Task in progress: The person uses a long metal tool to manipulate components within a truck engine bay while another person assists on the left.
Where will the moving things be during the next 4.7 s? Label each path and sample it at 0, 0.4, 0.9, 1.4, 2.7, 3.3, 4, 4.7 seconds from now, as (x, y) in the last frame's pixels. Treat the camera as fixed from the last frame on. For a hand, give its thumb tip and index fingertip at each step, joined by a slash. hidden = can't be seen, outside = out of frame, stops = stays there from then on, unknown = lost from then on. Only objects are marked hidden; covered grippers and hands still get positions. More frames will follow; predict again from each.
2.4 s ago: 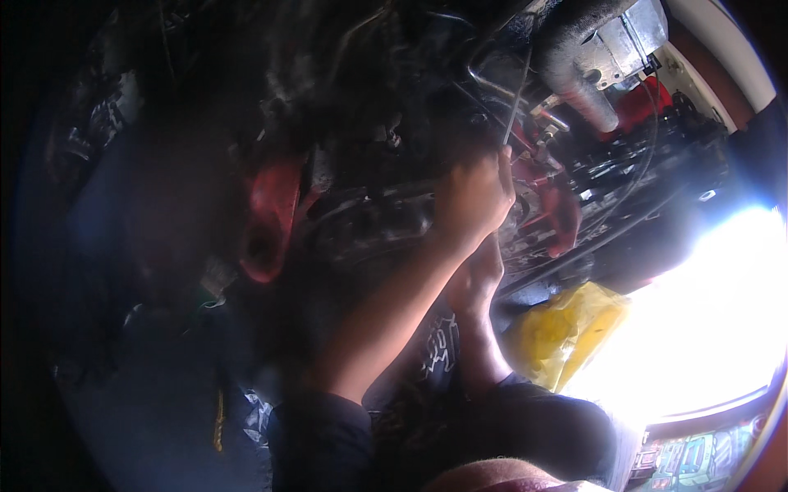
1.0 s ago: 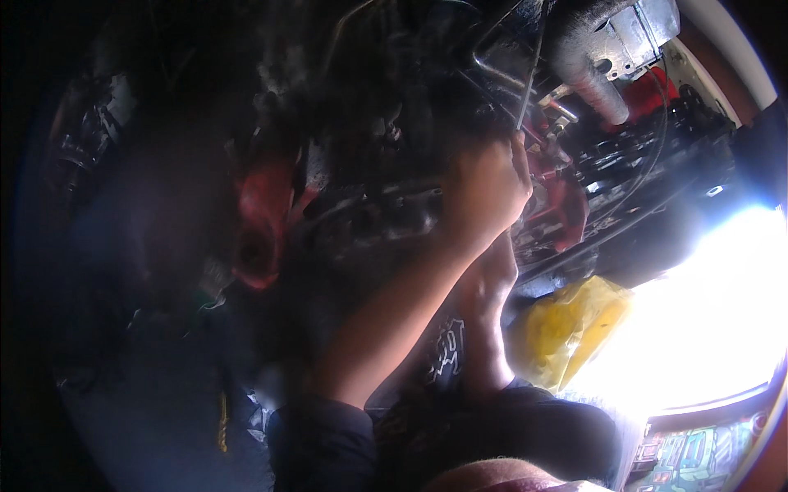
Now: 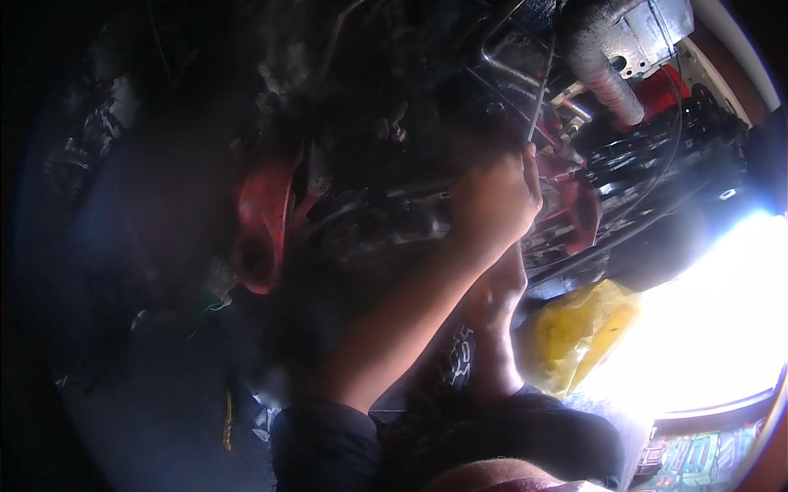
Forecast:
long screwdriver with amber handle: (532, 130) (518, 126) (487, 179) (506, 176) (500, 120) (482, 124) (483, 145) (484, 142)
left hand: (531, 148)/(517, 173) (519, 143)/(504, 162) (471, 179)/(451, 182) (257, 170)/(213, 117) (285, 267)/(247, 168) (284, 259)/(233, 174) (303, 270)/(247, 184) (312, 260)/(265, 216)
right hand: (474, 255)/(502, 214) (469, 245)/(486, 212) (456, 284)/(479, 247) (468, 269)/(499, 233) (437, 254)/(470, 224) (411, 238)/(457, 206) (424, 256)/(466, 221) (422, 260)/(469, 224)

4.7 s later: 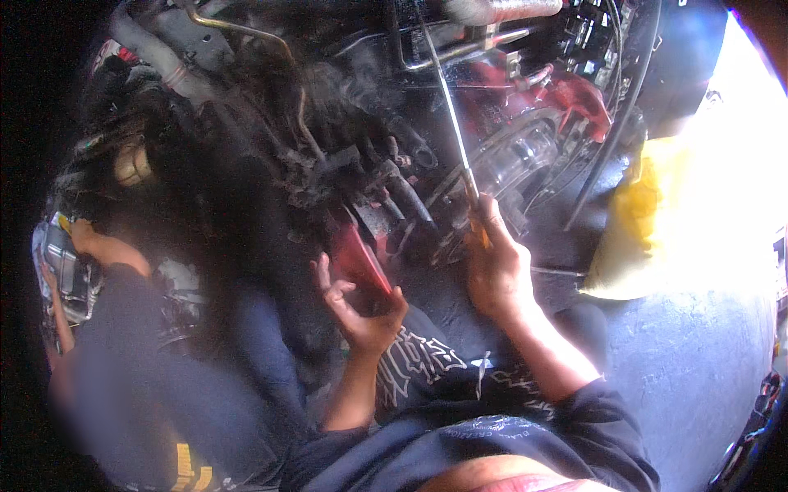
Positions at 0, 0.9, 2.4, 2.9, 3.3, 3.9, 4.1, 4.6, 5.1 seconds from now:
long screwdriver with amber handle: (456, 129) (460, 127) (441, 116) (462, 106) (459, 102) (465, 114) (465, 107) (461, 114) (456, 107)
left hand: (402, 288)/(351, 283) (400, 292)/(352, 288) (385, 295)/(342, 286) (406, 297)/(349, 293) (406, 294)/(350, 290) stops
right hand: (474, 241)/(488, 195) (478, 229)/(491, 181) (445, 222)/(463, 180) (462, 208)/(479, 165) (469, 207)/(485, 160) (468, 215)/(484, 177) (471, 213)/(487, 173) (463, 214)/(477, 172) (467, 216)/(489, 170)

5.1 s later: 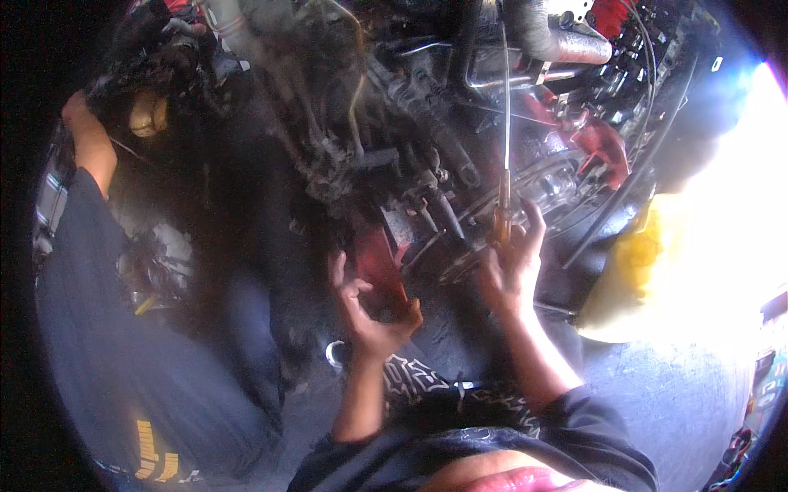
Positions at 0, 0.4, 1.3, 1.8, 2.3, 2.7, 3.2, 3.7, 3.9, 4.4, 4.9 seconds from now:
right hand: (496, 239)/(525, 199) (498, 248)/(517, 209) (495, 248)/(523, 209) (510, 241)/(533, 199) (509, 239)/(531, 195) (501, 237)/(528, 192) (486, 229)/(514, 188) (485, 213)/(507, 180) (485, 217)/(509, 183) (478, 220)/(504, 183) (478, 221)/(503, 186)

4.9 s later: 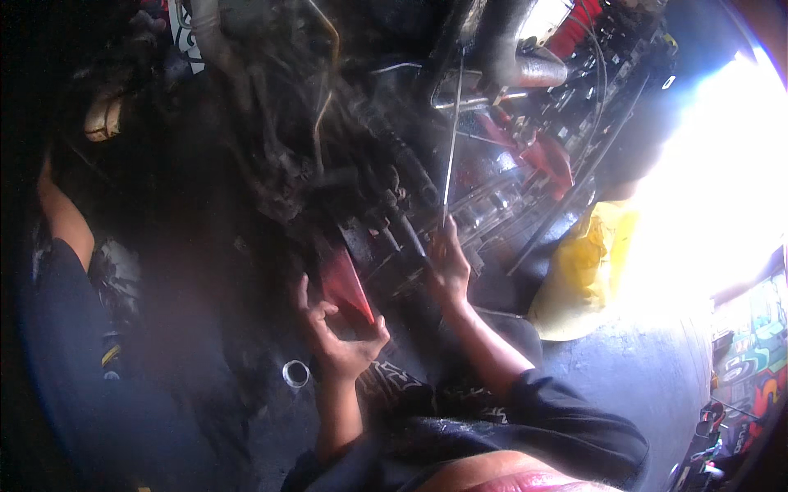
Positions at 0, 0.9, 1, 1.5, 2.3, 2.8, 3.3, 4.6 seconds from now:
long screwdriver with amber handle: (452, 150) (463, 138) (458, 127) (464, 139) (664, 300) (551, 359) (549, 358) hidden
left hand: (379, 319)/(335, 310) (379, 315)/(333, 310) (377, 316)/(331, 311) (380, 320)/(334, 311) (363, 332)/(305, 308) (389, 321)/(326, 290) (377, 313)/(293, 275) (343, 290)/(301, 270)
right hand: (430, 235)/(453, 202) (442, 219)/(462, 181) (440, 217)/(463, 179) (447, 229)/(470, 191) (644, 322)/(647, 315) (544, 387)/(548, 383) (557, 382)/(558, 373) (524, 277)/(522, 271)

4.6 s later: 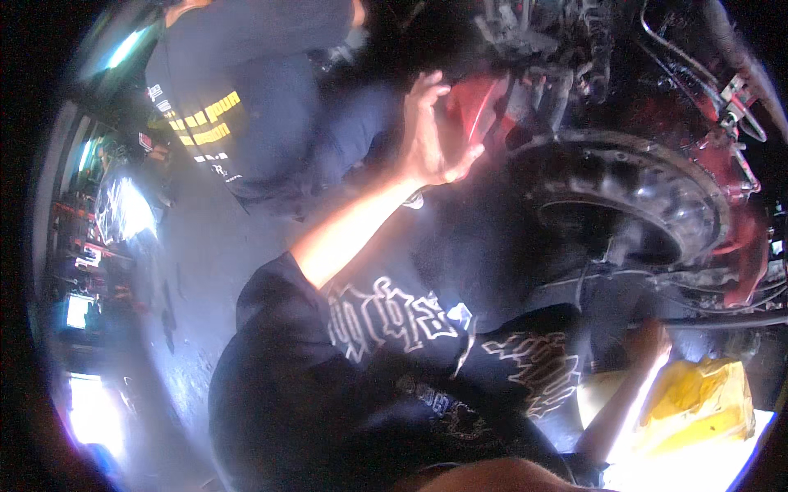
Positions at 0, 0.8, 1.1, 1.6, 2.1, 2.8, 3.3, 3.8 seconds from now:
long screwdriver with amber handle: hidden hidden hidden (591, 365) (659, 340) (663, 173) (674, 113) (670, 77)
left hand: (474, 143)/(442, 84) (512, 149)/(484, 81) (499, 134)/(455, 68) (486, 108)/(433, 63) (479, 108)/(436, 66) (472, 107)/(433, 71) (481, 107)/(443, 68) (470, 111)/(431, 71)
right hand: (638, 338)/(642, 331) (625, 341)/(640, 333) (607, 353)/(628, 340) (613, 404)/(617, 406) (639, 424)/(640, 424) (603, 267)/(614, 252) (624, 182)/(651, 168) (603, 153)/(633, 133)

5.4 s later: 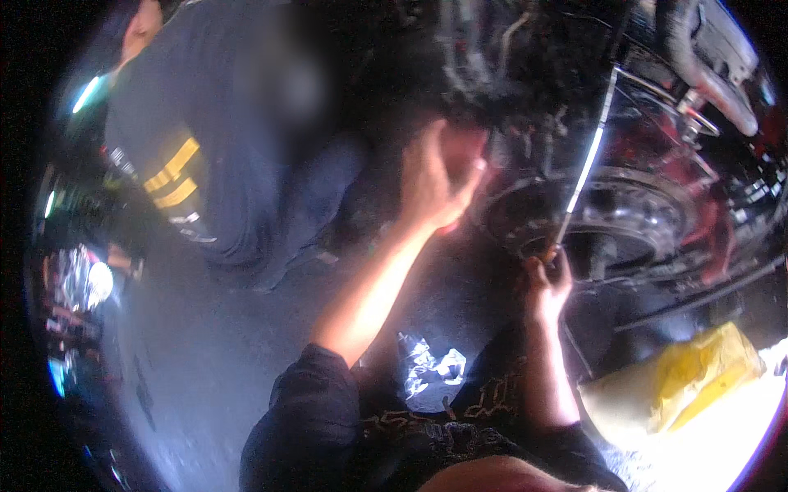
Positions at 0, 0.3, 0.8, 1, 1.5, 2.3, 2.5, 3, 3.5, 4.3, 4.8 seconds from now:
left hand: (481, 167)/(437, 119) (483, 170)/(432, 120) (479, 173)/(427, 124) (482, 178)/(431, 124) (488, 197)/(431, 124) (481, 192)/(430, 124) (480, 189)/(430, 124) (475, 186)/(427, 122) (479, 188)/(428, 123) (482, 187)/(433, 123) (478, 179)/(439, 118)
right hand: (531, 261)/(542, 243) (531, 263)/(534, 251) (530, 267)/(535, 253) (533, 268)/(538, 255) (525, 264)/(528, 255) (526, 268)/(527, 262) (526, 269)/(527, 262) (527, 267)/(527, 259) (524, 266)/(525, 258) (526, 267)/(527, 260) (530, 247)/(551, 228)

